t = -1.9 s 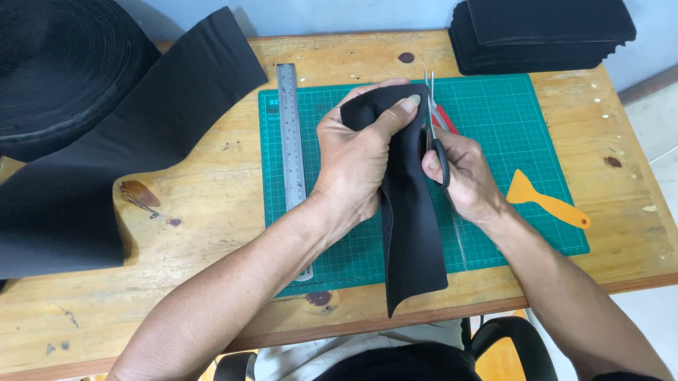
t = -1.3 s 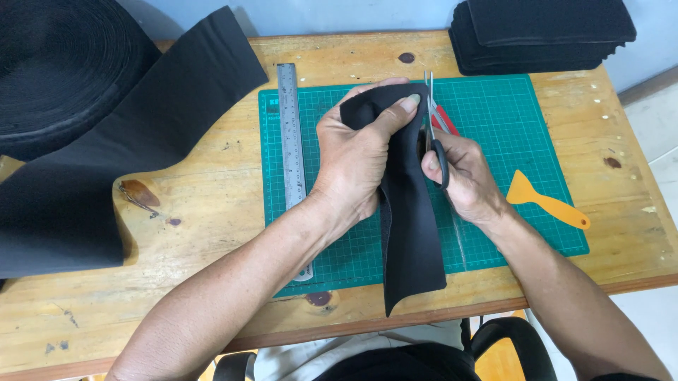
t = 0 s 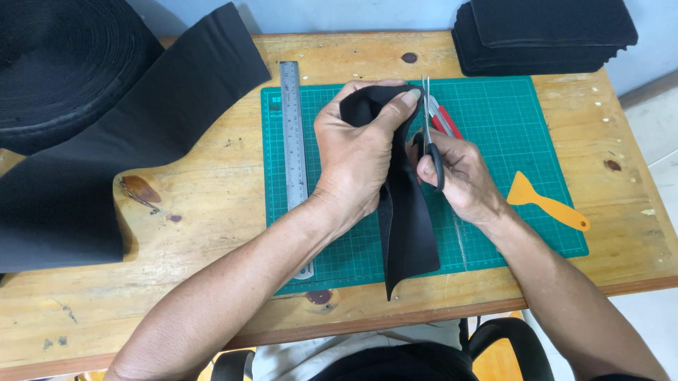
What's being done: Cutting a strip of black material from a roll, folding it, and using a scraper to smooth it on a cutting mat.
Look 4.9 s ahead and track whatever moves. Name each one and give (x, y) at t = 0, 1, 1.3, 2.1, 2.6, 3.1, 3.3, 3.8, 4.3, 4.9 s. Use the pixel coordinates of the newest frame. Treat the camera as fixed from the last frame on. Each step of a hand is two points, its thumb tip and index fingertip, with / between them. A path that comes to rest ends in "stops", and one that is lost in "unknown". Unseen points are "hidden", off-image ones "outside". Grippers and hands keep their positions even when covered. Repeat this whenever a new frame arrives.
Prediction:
black rectangular fabric piece: (403, 190) (404, 191) (404, 191) (401, 190) (400, 190) (388, 177) (385, 176) (373, 175) (363, 174) (347, 173)
black-handled scissors: (428, 137) (428, 136) (426, 136) (424, 137) (424, 137) (443, 125) (433, 135) (430, 133) (427, 137) (426, 141)
left hand: (414, 95)/(402, 88) (412, 94)/(401, 90) (411, 93)/(401, 92) (408, 91)/(400, 89) (407, 92)/(400, 91) (407, 85)/(397, 74) (409, 86)/(399, 72) (408, 87)/(400, 71) (406, 93)/(395, 79) (400, 102)/(391, 89)
right hand: (421, 161)/(413, 168) (422, 162)/(428, 176) (419, 161)/(421, 174) (416, 162)/(420, 178) (416, 162)/(415, 177) (438, 153)/(432, 171) (425, 160)/(428, 177) (421, 161)/(425, 176) (424, 155)/(432, 181) (417, 164)/(429, 180)

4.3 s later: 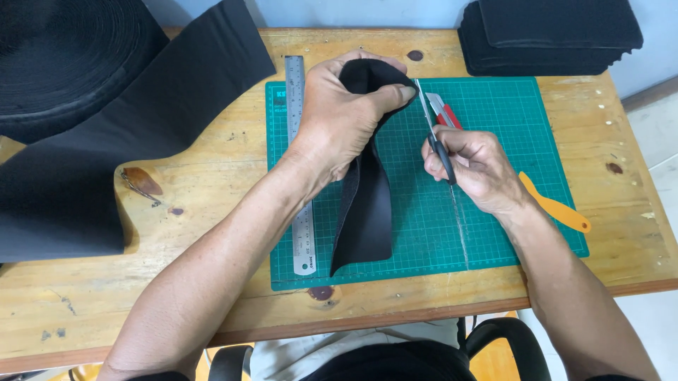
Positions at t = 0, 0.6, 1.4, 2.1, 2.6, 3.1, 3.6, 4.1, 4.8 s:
black rectangular fabric piece: (369, 169) (353, 168) (384, 186) (410, 179) (413, 187) (411, 184) (408, 182) (399, 175) (400, 181)
black-handled scissors: (433, 134) (432, 138) (497, 90) (465, 112) (455, 121) (456, 115) (451, 116) (448, 125) (440, 127)
left hand: (414, 89)/(404, 74) (408, 97)/(400, 84) (436, 106)/(433, 105) (425, 68)/(413, 79) (435, 88)/(426, 91) (434, 86)/(428, 88) (432, 86)/(424, 90) (434, 86)/(413, 82) (425, 88)/(401, 82)
right hand: (429, 152)/(437, 178) (422, 161)/(433, 177) (463, 122)/(487, 98) (458, 134)/(440, 142) (441, 137)/(420, 120) (446, 131)/(424, 135) (442, 131)/(452, 165) (446, 151)/(434, 169) (434, 153)/(424, 171)

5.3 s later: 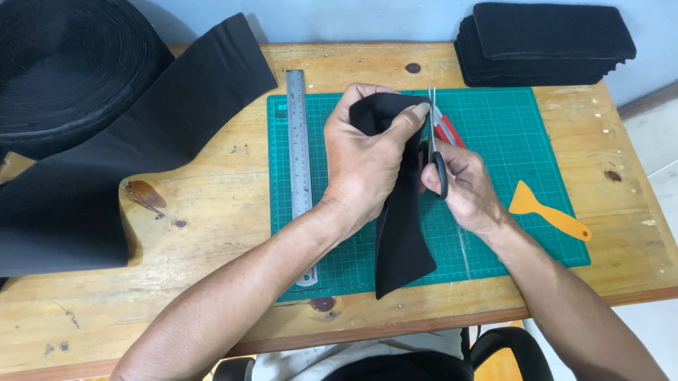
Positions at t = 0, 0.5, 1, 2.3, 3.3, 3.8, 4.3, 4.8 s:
black rectangular fabric piece: (402, 198) (401, 197) (402, 199) (400, 198) (397, 194) (397, 194) (389, 189) (372, 183)

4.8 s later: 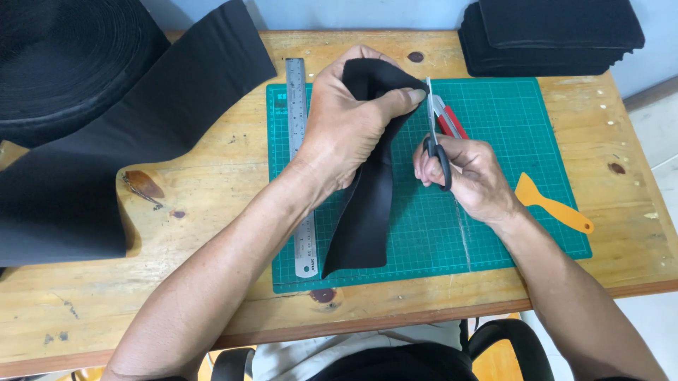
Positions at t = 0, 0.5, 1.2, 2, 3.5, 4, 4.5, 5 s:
black rectangular fabric piece: (373, 173) (360, 173) (343, 171) (341, 170) (346, 207) (356, 227) (350, 234) (353, 203)
black-handled scissors: (433, 137) (433, 139) (429, 144) (428, 143) (495, 93) (482, 96) (458, 69) (424, 51)
red utility knife: (453, 126) (453, 126) (453, 126) (453, 126) (453, 126) (453, 126) (448, 138) (443, 149)
left hand: (424, 92)/(401, 82) (417, 95)/(398, 78) (412, 100)/(390, 78) (413, 102)/(388, 80) (354, 134)/(342, 104) (366, 149)/(362, 145) (365, 155)/(362, 157) (368, 124)/(364, 124)
right hand: (424, 164)/(428, 182) (424, 169)/(427, 184) (420, 170)/(420, 185) (423, 165)/(419, 178) (461, 115)/(488, 97) (451, 123)/(487, 100) (435, 91)/(439, 85) (411, 79)/(435, 55)

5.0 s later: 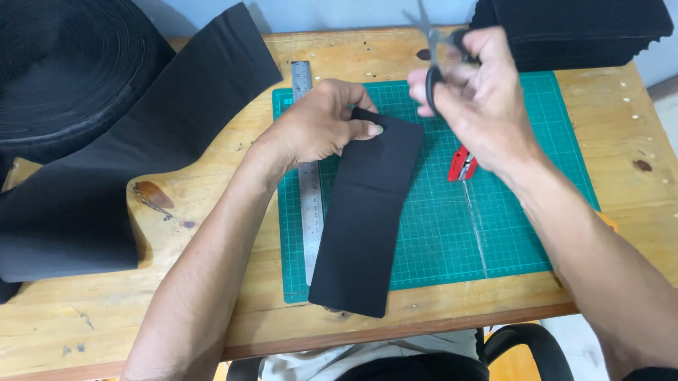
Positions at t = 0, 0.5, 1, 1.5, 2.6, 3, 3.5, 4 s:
black rectangular fabric piece: (366, 210) (365, 190) (368, 180) (386, 161) (409, 89) (384, 91) (256, 66) (300, 62)
black-handled scissors: (438, 51) (489, 72) (457, 89) (462, 92) (494, 76) (480, 83) (481, 94) (447, 123)
red utility knife: (463, 159) (498, 126) stops
left hand: (380, 128)/(375, 128) (389, 97)/(384, 109) (414, 102)/(396, 125) (417, 122)/(387, 99) (469, 121)/(441, 100) (462, 118)/(443, 89) (422, 64)/(395, 48) (434, 81)/(413, 76)
right hand: (424, 81)/(450, 54) (472, 100)/(505, 74) (441, 120)/(468, 87) (444, 116)/(468, 94) (470, 113)/(524, 80) (455, 118)/(499, 87) (459, 125)/(440, 119) (431, 153)/(412, 151)

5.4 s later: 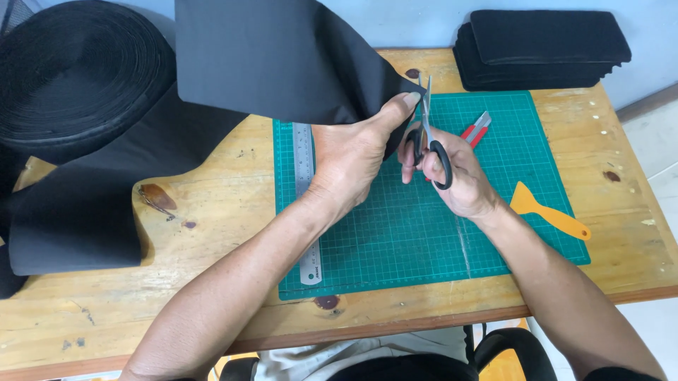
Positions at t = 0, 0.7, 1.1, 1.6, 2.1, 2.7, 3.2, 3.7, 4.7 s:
black rectangular fabric piece: (302, 64) (308, 80) (298, 83) (296, 83) (290, 81) (292, 83) (295, 83) (292, 78) (302, 68)
left hand: (407, 95)/(391, 92) (415, 106)/(405, 105) (416, 103)/(405, 111) (421, 102)/(404, 116) (415, 101)/(401, 110) (417, 104)/(404, 113) (418, 107)/(406, 119) (420, 105)/(413, 127) (418, 96)/(412, 118)
right hand: (427, 157)/(404, 166) (420, 156)/(403, 168) (415, 155)/(398, 170) (425, 158)/(404, 164) (413, 157)/(396, 165) (406, 159)/(397, 170) (405, 161)/(396, 170) (413, 164)/(398, 169) (419, 161)/(403, 168)

